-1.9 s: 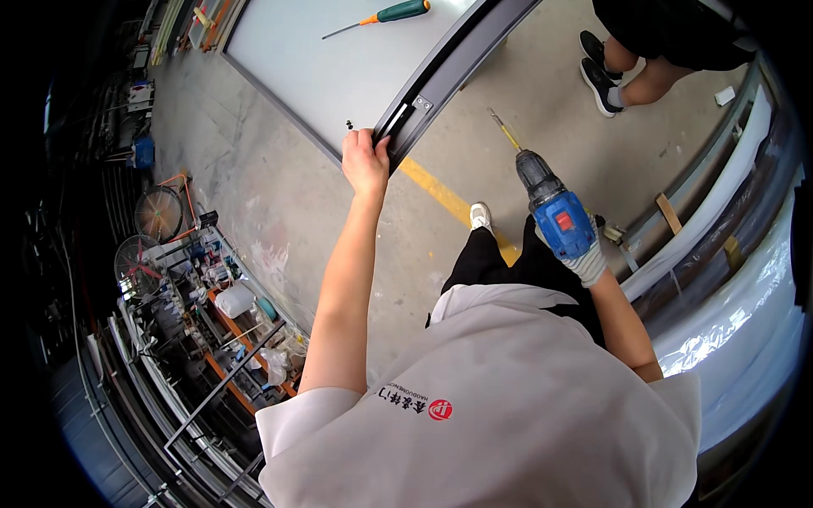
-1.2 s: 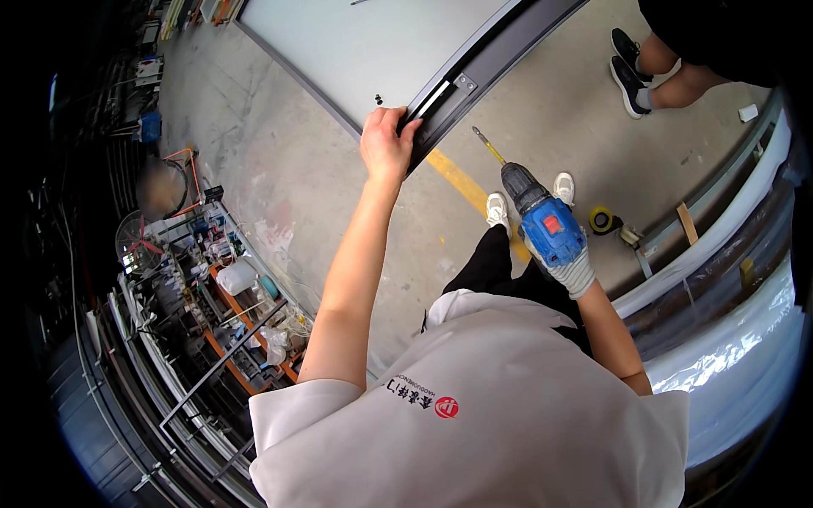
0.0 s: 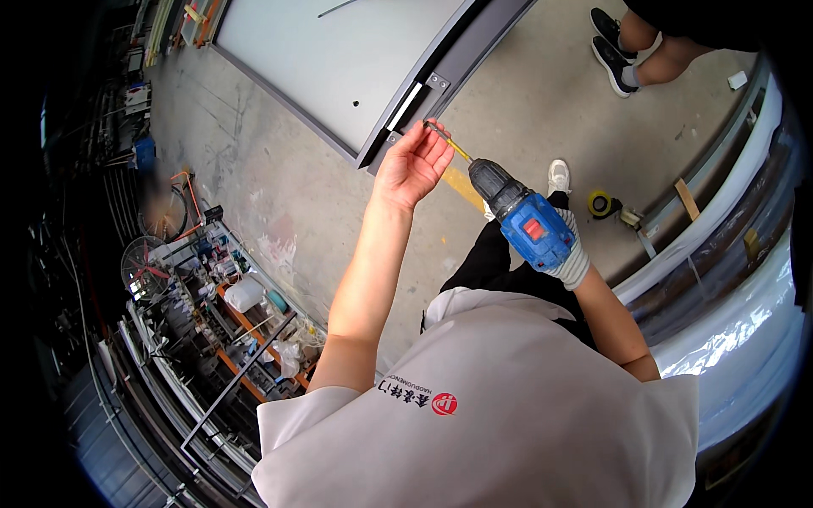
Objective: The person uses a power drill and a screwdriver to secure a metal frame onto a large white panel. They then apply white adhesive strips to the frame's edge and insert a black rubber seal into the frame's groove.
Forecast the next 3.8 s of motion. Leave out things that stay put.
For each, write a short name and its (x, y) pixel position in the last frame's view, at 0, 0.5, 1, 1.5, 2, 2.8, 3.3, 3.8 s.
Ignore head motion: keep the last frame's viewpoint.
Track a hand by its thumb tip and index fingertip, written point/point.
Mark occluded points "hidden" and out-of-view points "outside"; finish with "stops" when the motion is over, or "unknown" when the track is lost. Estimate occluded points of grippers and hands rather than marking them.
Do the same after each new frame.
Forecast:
blue cordless power drill: (531, 226) (527, 228) (506, 219) (487, 199) (490, 190) (486, 215) (492, 201) (487, 208)
small dark screw: (427, 124) (423, 130) (419, 132) (405, 123) (399, 125) (403, 132) stops
left hand: (415, 121)/(429, 121) (414, 130)/(427, 128) (413, 129)/(425, 132) (393, 126)/(401, 124) (388, 137)/(374, 126) (391, 137)/(378, 128) unknown
right hand: (543, 197)/(532, 203) (535, 196)/(522, 208) (516, 195)/(509, 202) (492, 176)/(488, 181) (486, 202)/(470, 191) (492, 199)/(469, 195) (468, 213)/(463, 208) (461, 221)/(464, 211)

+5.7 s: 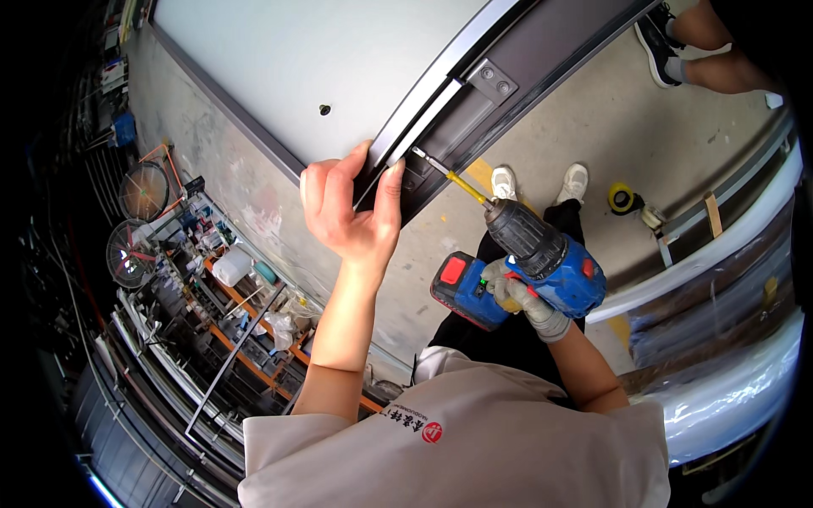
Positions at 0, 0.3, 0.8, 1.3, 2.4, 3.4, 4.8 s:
blue cordless power drill: (546, 269) (550, 270) (545, 267) (706, 360) (212, 29) (227, 45) (227, 45)
green and orange screwdriver: hidden hidden hidden hidden hidden (525, 279) (516, 249)
left hand: (402, 162)/(365, 149) (401, 164)/(366, 149) (397, 158)/(367, 147) (407, 160)/(379, 149) (421, 162)/(403, 142) (404, 155)/(374, 143) (407, 161)/(377, 147)
right hand: (510, 273)/(483, 266) (531, 254)/(489, 262) (503, 269)/(511, 237) (649, 313)/(667, 275) outside (553, 314)/(556, 259) (565, 278)/(533, 248)

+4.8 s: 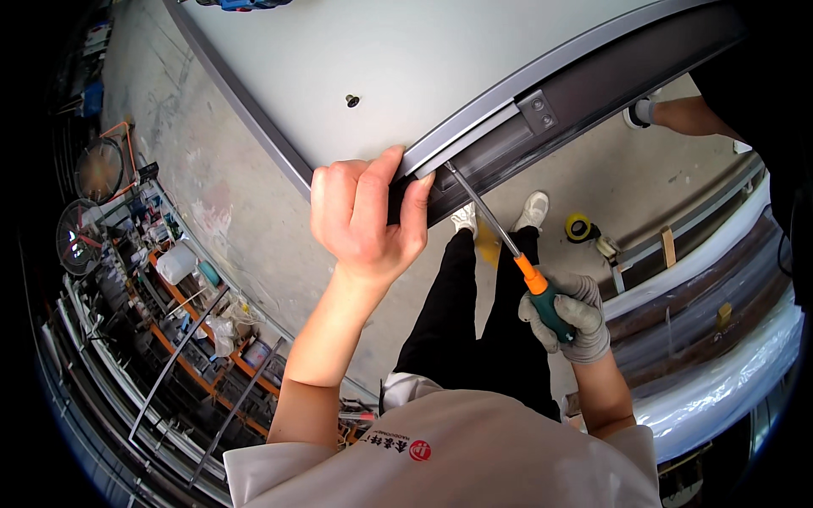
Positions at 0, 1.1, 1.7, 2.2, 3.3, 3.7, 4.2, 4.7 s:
green and orange screwdriver: (530, 274) (535, 277) (507, 280) (514, 278) (519, 273) (518, 268) (513, 277) (505, 279)
left hand: (421, 173)/(397, 152) (511, 235)/(539, 253) (479, 247)/(519, 251) (504, 262)/(522, 250) (481, 278)/(460, 244) (530, 272)/(531, 262) (503, 262)/(511, 254) (502, 266)/(522, 251)
right hand: (560, 302)/(526, 273) (592, 297)/(529, 297) (510, 324)/(536, 286) (514, 323)/(529, 291) (557, 289)/(523, 318) (518, 336)/(555, 284) (543, 306)/(521, 292) (531, 293)/(498, 306)

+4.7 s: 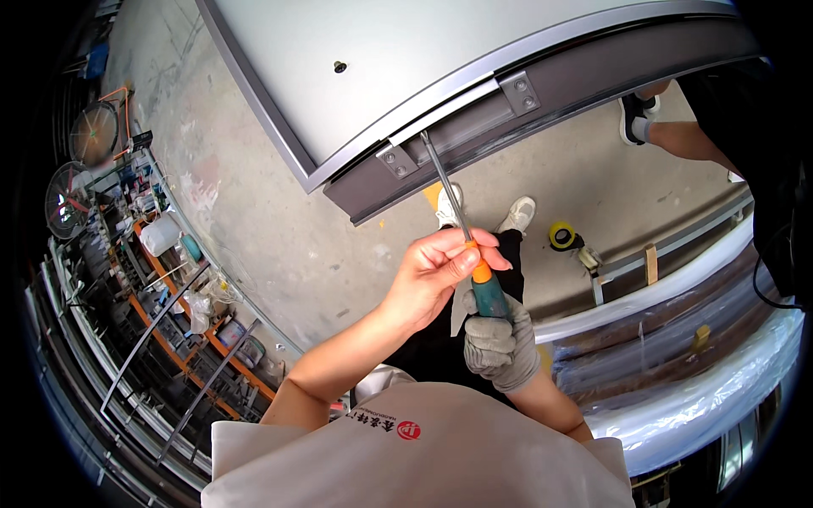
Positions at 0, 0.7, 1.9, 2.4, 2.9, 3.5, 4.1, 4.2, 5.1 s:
green and orange screwdriver: (479, 267) (500, 256) (538, 288) (537, 240) (522, 246) (523, 246) (524, 243) (522, 241) (531, 257)
small dark screw: (339, 66) (339, 66) (480, 151) (466, 101) (462, 101) (457, 100) hidden hidden hidden
left hand: (476, 252)/(497, 240) (356, 143)/(336, 117) (462, 137)/(482, 143) (450, 140)/(476, 136) (524, 246)/(546, 240) (518, 246)/(531, 238) (529, 256)/(535, 246) (528, 252)/(528, 241) (419, 140)/(403, 104)
right hand: (505, 286)/(470, 295) (538, 299)/(510, 268) (537, 332)/(566, 300) (539, 285)/(565, 257) (557, 270)/(513, 276) (566, 288)/(531, 284) (570, 318)/(539, 283) (546, 338)/(555, 283) (545, 311)/(556, 267)

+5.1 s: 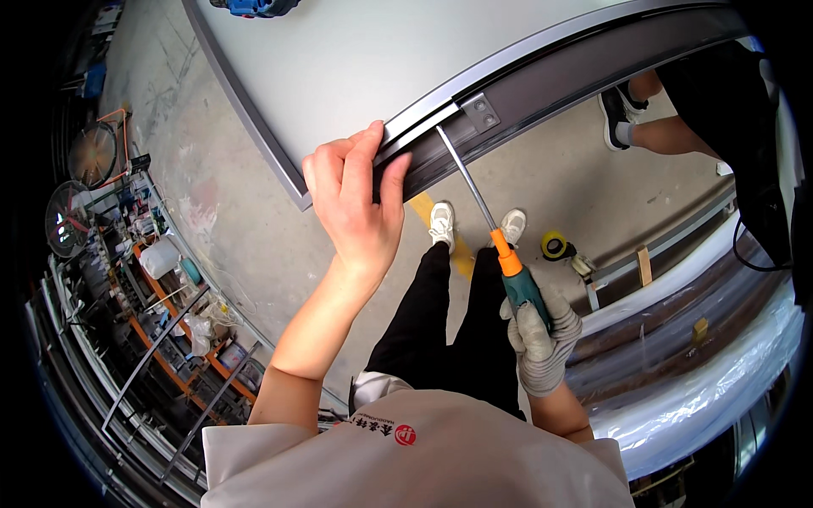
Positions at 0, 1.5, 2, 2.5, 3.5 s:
blue cordless power drill: (260, 6) outside (632, 457) (720, 293) (773, 200)
green and orange screwdriver: (507, 258) (521, 344) (642, 351) (674, 403) (677, 415)
left hand: (398, 157)/(380, 125) outside outside/(634, 465) (718, 308)/(714, 302) (777, 206)/(772, 204)
right hand: (523, 307)/(532, 266) (527, 383)/(517, 373) (641, 397)/(635, 385) (669, 416)/(665, 421) (685, 407)/(675, 412)

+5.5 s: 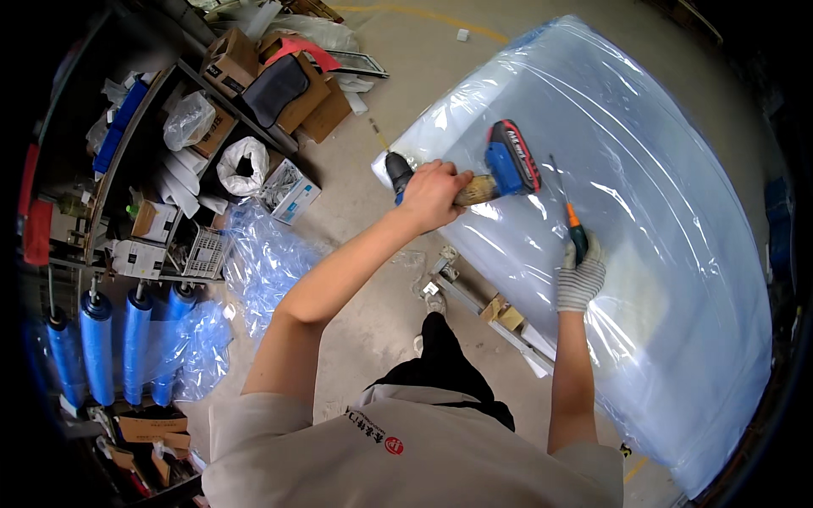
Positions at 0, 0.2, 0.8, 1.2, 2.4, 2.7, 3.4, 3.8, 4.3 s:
blue cordless power drill: (464, 185) (485, 161) (490, 161) hidden hidden hidden hidden hidden hidden
green and orange screwdriver: (573, 218) (572, 215) (531, 205) hidden hidden hidden hidden hidden hidden
long white cardboard box: hidden hidden hidden (80, 190) (80, 190) (80, 190) (82, 198) (76, 201) (74, 212)
left hand: (457, 211)/(467, 178) (479, 179)/(495, 159) (374, 216)/(382, 197) (257, 221)/(256, 227) (188, 231)/(191, 235) (160, 234)/(161, 236) (87, 192)/(89, 205) (85, 212)/(84, 218) (86, 236)/(84, 243)
right hand: (569, 244)/(587, 231) (568, 237)/(587, 227) (569, 178)/(597, 174) (322, 78)/(332, 62) (170, 145)/(167, 144) (148, 136)/(142, 130) (172, 136)/(168, 132) (186, 141)/(188, 139) (183, 155)/(183, 155)

